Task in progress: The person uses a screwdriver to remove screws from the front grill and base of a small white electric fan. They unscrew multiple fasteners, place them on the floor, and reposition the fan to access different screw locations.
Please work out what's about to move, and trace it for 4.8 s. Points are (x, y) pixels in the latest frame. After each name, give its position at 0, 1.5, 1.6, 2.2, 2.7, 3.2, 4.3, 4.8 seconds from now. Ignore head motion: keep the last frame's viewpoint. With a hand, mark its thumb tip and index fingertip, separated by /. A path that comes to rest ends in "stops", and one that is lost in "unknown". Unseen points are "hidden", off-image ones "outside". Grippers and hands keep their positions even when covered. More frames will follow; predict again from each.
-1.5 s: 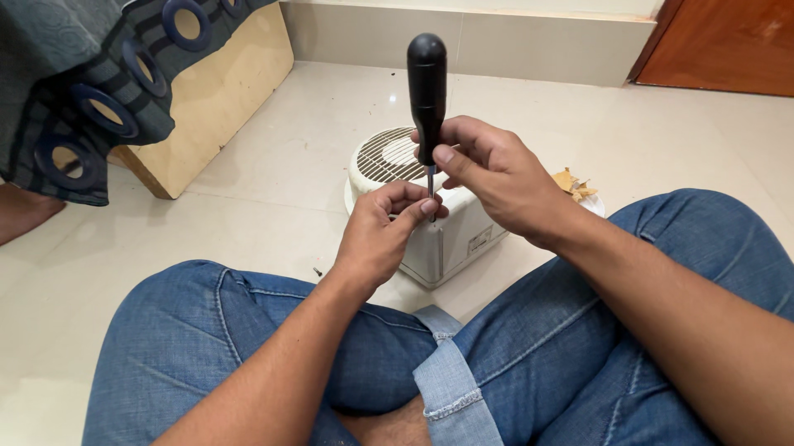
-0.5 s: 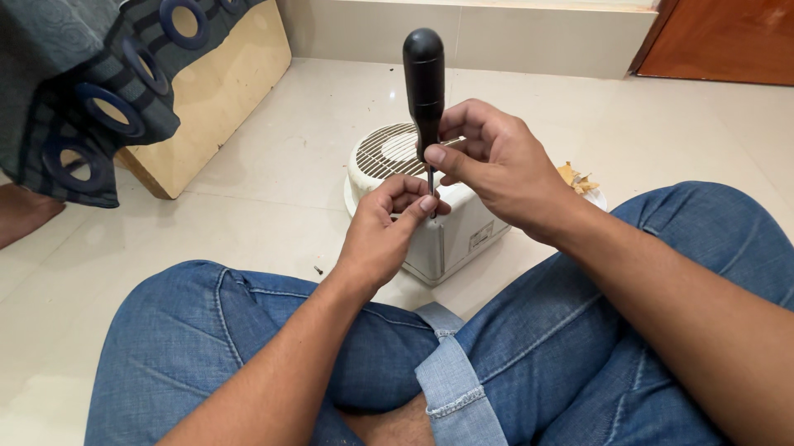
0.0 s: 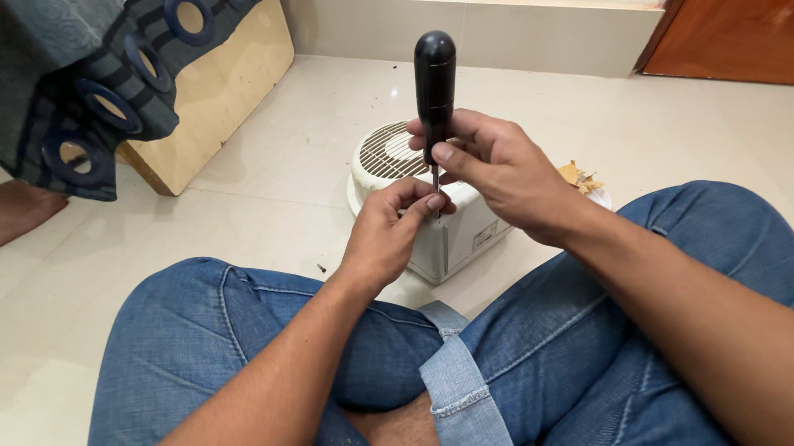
black-handled screwdriver: (435, 111) (439, 115) (441, 115) (452, 121) (452, 124) (431, 120) stops
left hand: (439, 199)/(445, 204) (445, 175)/(433, 164) (444, 173)/(429, 161) (439, 178)/(452, 172) (444, 181)/(455, 175) (436, 184)/(433, 171) (436, 175)/(434, 167) (425, 172)/(441, 168)
right hand: (439, 150)/(415, 129) (425, 162)/(452, 145) (426, 163)/(453, 148) (450, 170)/(445, 159) (442, 168)/(431, 150) (415, 158)/(432, 146) (411, 164)/(430, 156) (430, 161)/(419, 152)

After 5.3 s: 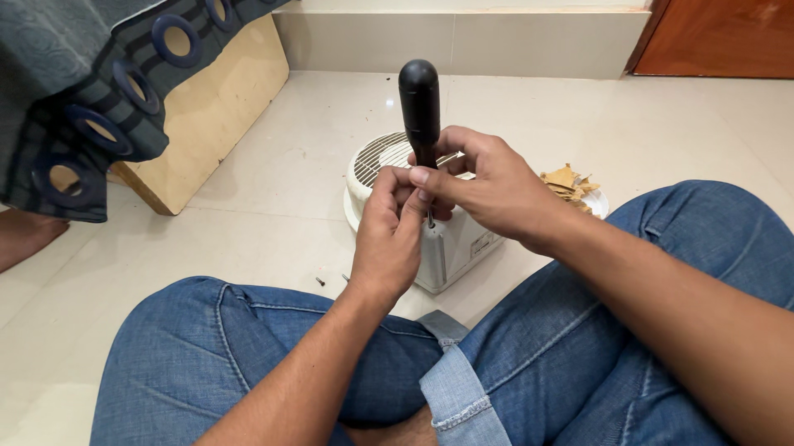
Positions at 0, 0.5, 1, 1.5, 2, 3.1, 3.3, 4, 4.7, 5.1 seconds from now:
left hand: (425, 182)/(429, 186) (422, 187)/(424, 181) (428, 183)/(434, 180) (418, 182)/(432, 181) (425, 188)/(415, 182) (438, 188)/(424, 179) (434, 185)/(430, 177) (441, 190)/(433, 180) (435, 202)/(433, 182) (433, 185)/(439, 181)
right hand: (412, 174)/(414, 168) (423, 180)/(425, 171) (415, 175)/(414, 162) (415, 173)/(428, 164) (412, 172)/(440, 163) (404, 172)/(442, 161) (414, 169)/(431, 163) (413, 167)/(437, 155) (421, 167)/(430, 156) (413, 165)/(423, 151)

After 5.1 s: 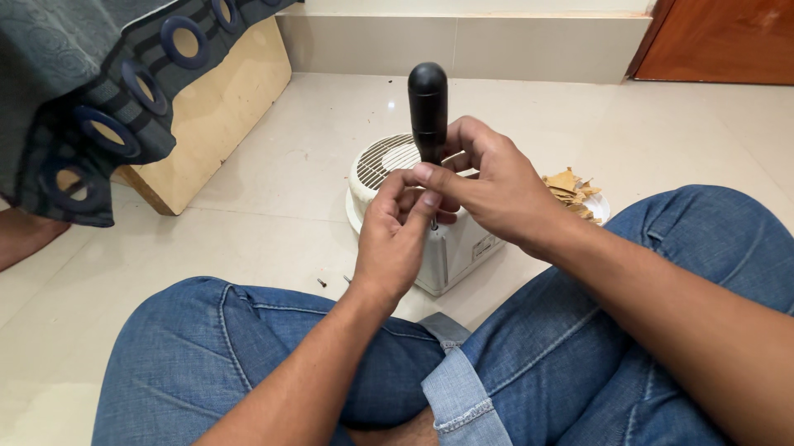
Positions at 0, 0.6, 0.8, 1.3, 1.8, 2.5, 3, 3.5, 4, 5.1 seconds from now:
left hand: (434, 188)/(439, 183) (439, 195)/(431, 187) (435, 190)/(435, 181) (437, 195)/(425, 177) (431, 183)/(444, 185) (430, 190)/(430, 182) (427, 186)/(444, 188) (429, 190)/(423, 181) (418, 188)/(434, 183) (444, 189)/(412, 169)
right hand: (415, 167)/(425, 154) (408, 174)/(437, 164) (410, 173)/(424, 166) (419, 178)/(431, 169) (421, 168)/(411, 158) (403, 175)/(442, 162) (427, 170)/(411, 152) (409, 178)/(434, 162) (420, 178)/(413, 167) (432, 176)/(434, 159)

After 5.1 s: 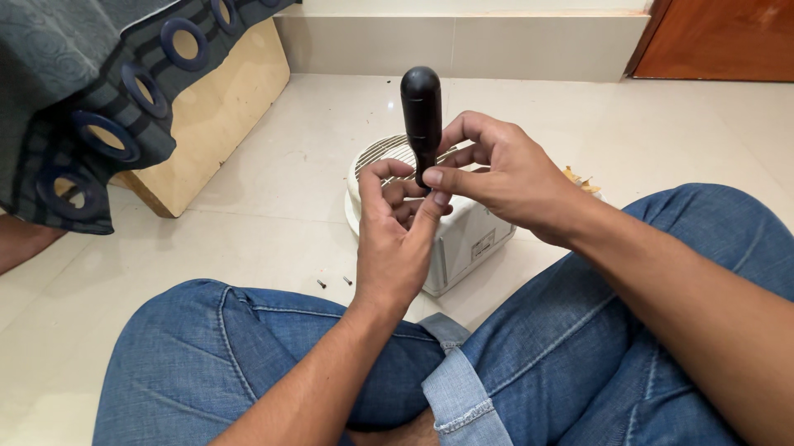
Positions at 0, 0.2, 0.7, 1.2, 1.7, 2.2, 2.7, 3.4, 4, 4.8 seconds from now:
left hand: (442, 190)/(411, 170) (430, 184)/(416, 170) (448, 185)/(422, 170) (444, 186)/(421, 173) (441, 184)/(424, 177) (414, 178)/(437, 173) (439, 185)/(423, 169) (439, 188)/(421, 171) (415, 179)/(436, 167) (410, 181)/(437, 180)
right hand: (430, 177)/(432, 159) (425, 173)/(434, 159) (436, 163)/(416, 109) (422, 166)/(414, 135) (422, 160)/(412, 126) (436, 161)/(415, 117) (417, 169)/(414, 137) (413, 172)/(419, 151) (431, 165)/(415, 127) (433, 166)/(415, 131)

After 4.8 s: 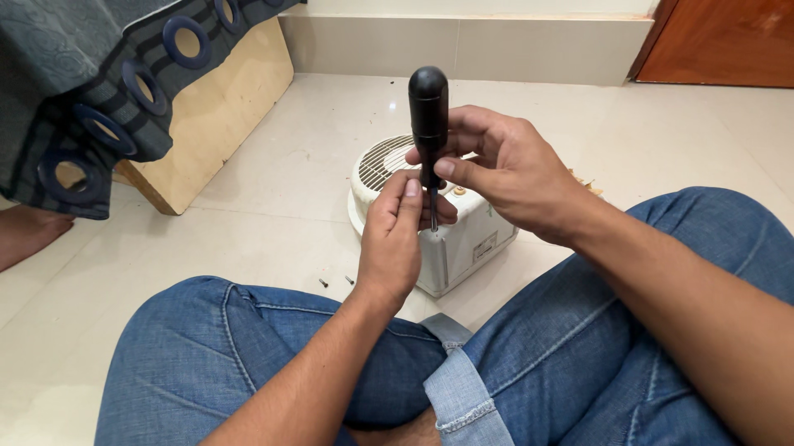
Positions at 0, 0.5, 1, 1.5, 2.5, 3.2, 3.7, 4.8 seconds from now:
left hand: (412, 181)/(439, 180) (437, 184)/(435, 160) (430, 188)/(427, 160) (427, 178)/(440, 158) (439, 195)/(445, 202) (440, 192)/(419, 170) (414, 178)/(436, 177) (434, 193)/(438, 178)
right hand: (436, 166)/(419, 131) (423, 170)/(426, 148) (430, 167)/(424, 127) (430, 163)/(422, 129) (433, 176)/(412, 155) (412, 176)/(420, 151) (441, 160)/(428, 118) (426, 176)/(420, 157)

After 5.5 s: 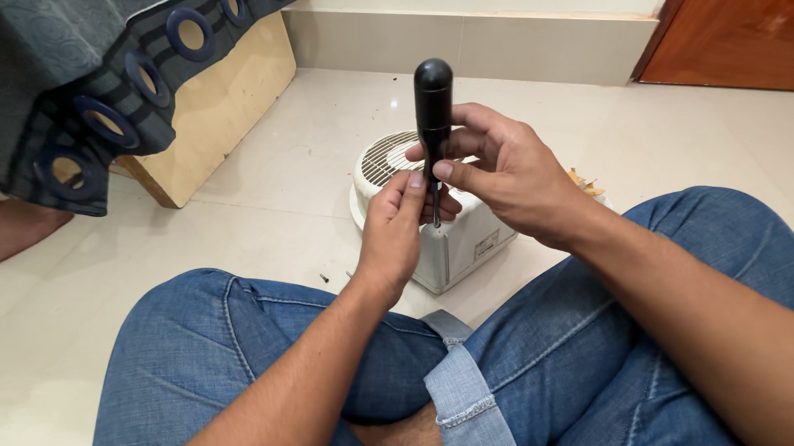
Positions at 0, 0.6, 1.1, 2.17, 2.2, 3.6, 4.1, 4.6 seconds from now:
left hand: (414, 171)/(441, 189) (436, 177)/(444, 182) (443, 193)/(435, 180) (442, 190)/(431, 180) (443, 189)/(431, 180) (424, 176)/(445, 179) stops
right hand: (438, 168)/(424, 126) (426, 161)/(425, 124) (425, 173)/(427, 140) (421, 173)/(424, 150) (419, 173)/(422, 153) (428, 174)/(417, 158) (438, 165)/(417, 148) (421, 171)/(428, 160)

